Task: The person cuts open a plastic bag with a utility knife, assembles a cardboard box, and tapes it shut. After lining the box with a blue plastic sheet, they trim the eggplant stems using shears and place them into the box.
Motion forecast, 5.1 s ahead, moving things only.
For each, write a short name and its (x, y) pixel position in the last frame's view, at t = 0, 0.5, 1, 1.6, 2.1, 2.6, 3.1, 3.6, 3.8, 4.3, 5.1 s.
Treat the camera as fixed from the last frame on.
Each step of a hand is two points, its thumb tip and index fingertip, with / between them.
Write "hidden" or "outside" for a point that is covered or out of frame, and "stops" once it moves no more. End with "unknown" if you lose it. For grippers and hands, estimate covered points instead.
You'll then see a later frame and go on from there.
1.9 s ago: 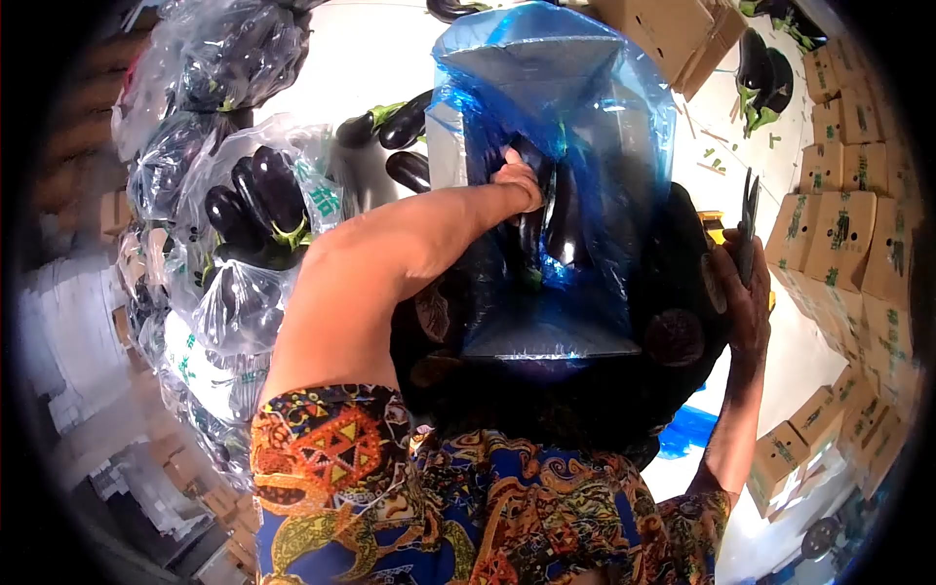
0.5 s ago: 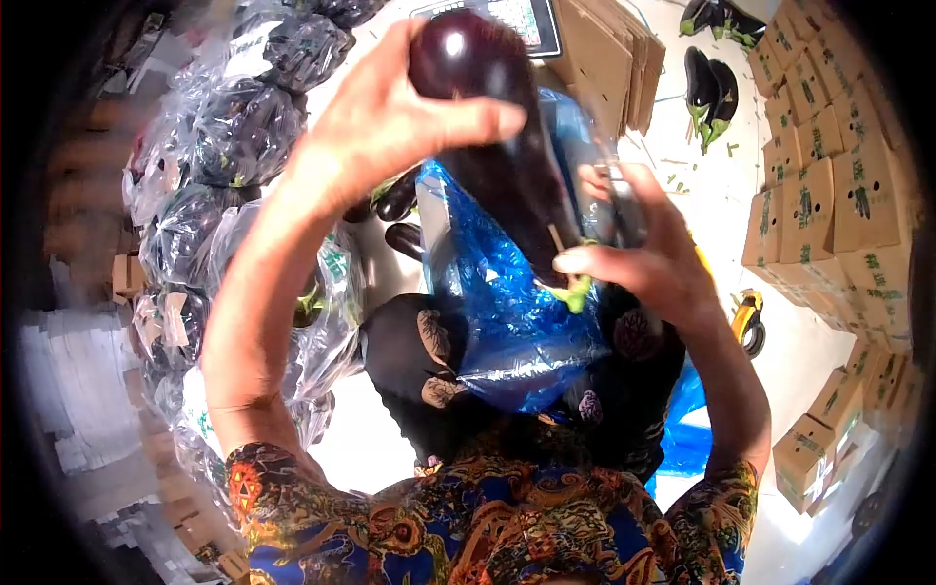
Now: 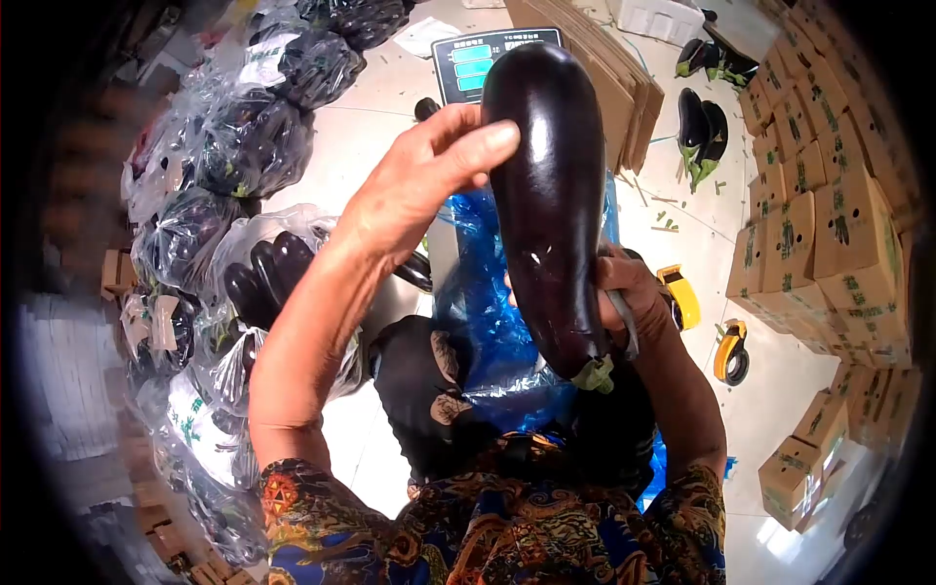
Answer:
metal pruning shears: (620, 304) (574, 271) (556, 208) hidden hidden hidden (459, 313) (578, 272) (590, 279) (645, 294) (659, 305)
long dark eggplant with small cap: (548, 205) (526, 205) (375, 228) (362, 221) (354, 224) stops
dark eggplant with large green cap: (246, 292) (246, 292) (246, 292) (246, 292) (236, 296) (243, 286) (203, 246) (359, 180) (421, 182) (535, 179) (595, 199)
left hand: (511, 128)/(514, 128) (535, 239)/(515, 195) (375, 232)/(357, 233) (381, 243)/(363, 233) (262, 283)/(239, 290) (254, 280)/(225, 289) (153, 271)/(168, 251) (261, 191)/(310, 156) (307, 163)/(363, 144) (409, 127)/(462, 121) (472, 134)/(517, 136)
right hand: (594, 265)/(527, 238) (543, 253)/(520, 224) (546, 233)/(540, 229) (466, 405)/(466, 377) (481, 426)/(460, 392) (520, 401)/(494, 347) (444, 387)/(445, 334) (546, 342)/(595, 249) (565, 340)/(613, 252) (602, 336)/(673, 258) (635, 332)/(679, 287)

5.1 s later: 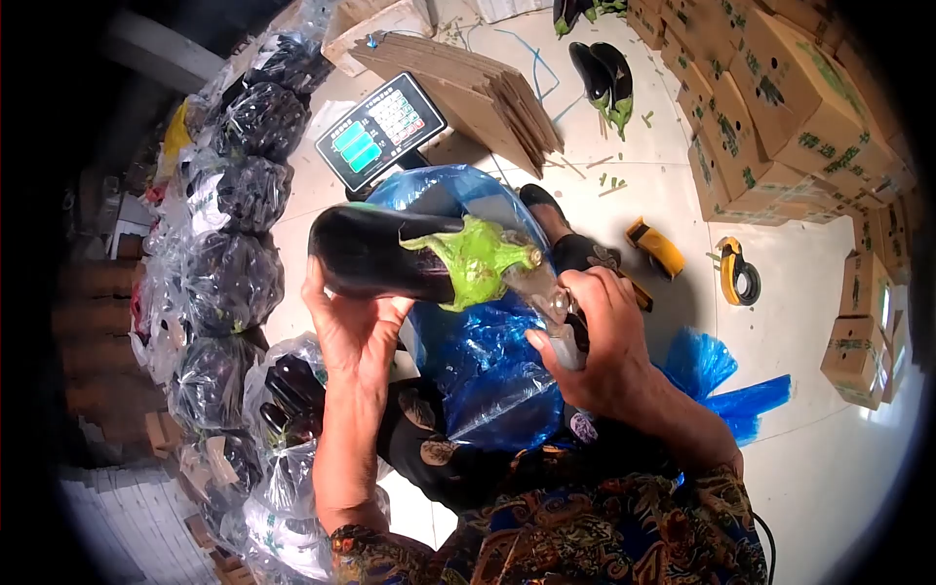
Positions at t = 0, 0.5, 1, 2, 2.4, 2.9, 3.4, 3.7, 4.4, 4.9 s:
metal pruning shears: (553, 303) (643, 232) (561, 237) (516, 248) (500, 252) (486, 267) (471, 275) (465, 286) (514, 295) (602, 279)
dark eggplant with large green cap: (409, 257) (436, 295) (456, 301) (403, 322) hidden hidden hidden hidden hidden hidden
plump dark eggplant with long stem: hidden hidden hidden hidden hidden (296, 458) (285, 460) (254, 451) (347, 345) (396, 315)
left hand: (308, 257)/(356, 227) (381, 249)/(415, 238) (459, 263)/(419, 264) (373, 333)/(378, 340) (302, 379)/(284, 375) (315, 473)/(278, 457) (298, 464)/(263, 463) (238, 495)/(246, 470) (257, 397)/(297, 330) (277, 341)/(329, 287)
right hand: (544, 338)/(561, 278) (636, 262)/(614, 259) (555, 284)/(541, 278) (522, 281)/(509, 272) (506, 280)/(495, 276) (496, 292)/(486, 285) (474, 302)/(473, 292) (471, 328)/(461, 300) (515, 360)/(515, 271) (594, 349)/(586, 259)

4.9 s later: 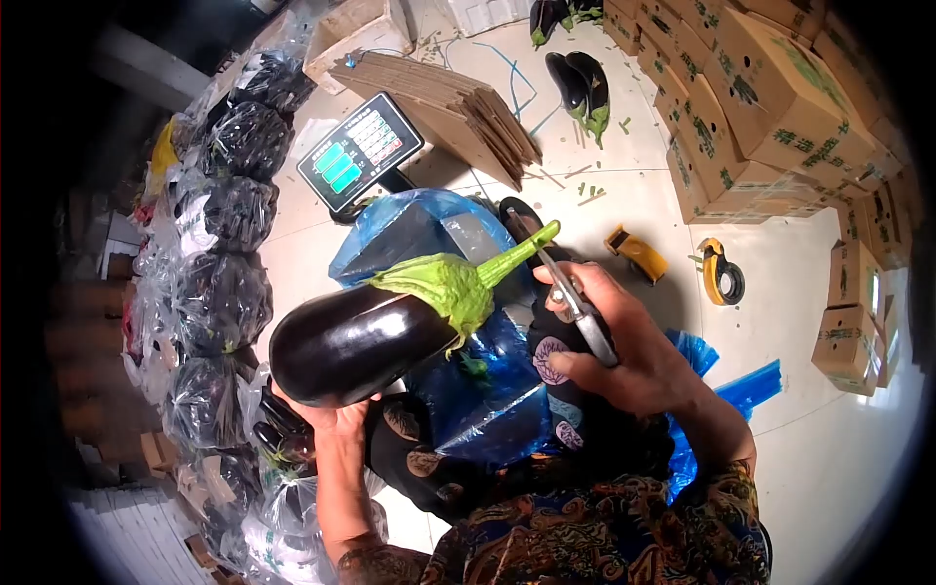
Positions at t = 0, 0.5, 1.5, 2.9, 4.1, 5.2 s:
metal pruning shears: (567, 292) (612, 262) (509, 271) (508, 272) (398, 337) (541, 239)
plump dark eggplant with long stem: (377, 333) (410, 290) (452, 310) (459, 289) stops
dark purple eggplant with curved stem: (289, 399) (289, 399) (289, 399) (285, 389) (242, 316) (297, 238)
left hand: (265, 361)/(312, 308) (284, 326)/(338, 273) (433, 259)/(444, 285) (304, 386)/(273, 392) (208, 348)/(218, 303) (242, 235)/(264, 208)
right hand: (562, 361)/(551, 274) (593, 324)/(595, 305) (513, 312)/(498, 290) (514, 310)/(511, 308) (402, 395)/(406, 366) (538, 263)/(516, 260)

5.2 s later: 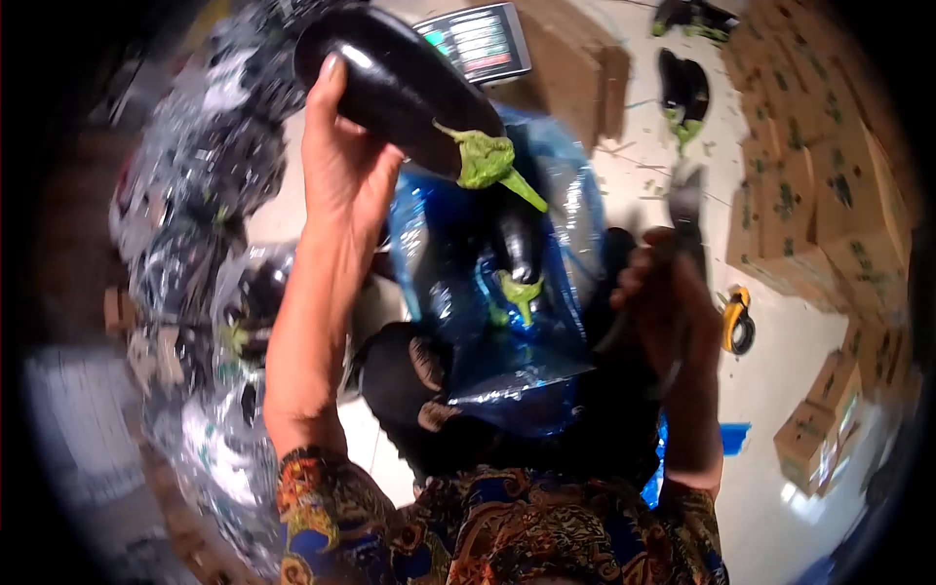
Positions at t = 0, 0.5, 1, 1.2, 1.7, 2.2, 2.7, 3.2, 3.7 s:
metal pruning shears: (686, 234) (603, 221) (592, 213) (595, 216) (602, 237) (596, 230) (626, 225) (689, 218) (666, 221)
dark purple eggplant with curved stem: (407, 99) (356, 260) (342, 244) (299, 190) (486, 290) (486, 302) (480, 299) (480, 299) hidden
left hand: (332, 65)/(367, 50) (369, 258)/(339, 243) (362, 256)/(323, 233) (311, 212)/(286, 158) (462, 302)/(529, 284) (467, 287)/(496, 257) (367, 261)/(370, 250) (340, 275)/(345, 268) (272, 344)/(254, 325)
right hand: (677, 257)/(645, 240) (629, 232)/(578, 227) (601, 235)/(571, 224) (601, 235)/(568, 225) (597, 279)/(575, 244) (586, 269)/(570, 238) (632, 250)/(602, 228) (703, 242)/(664, 213) (673, 232)/(651, 214)

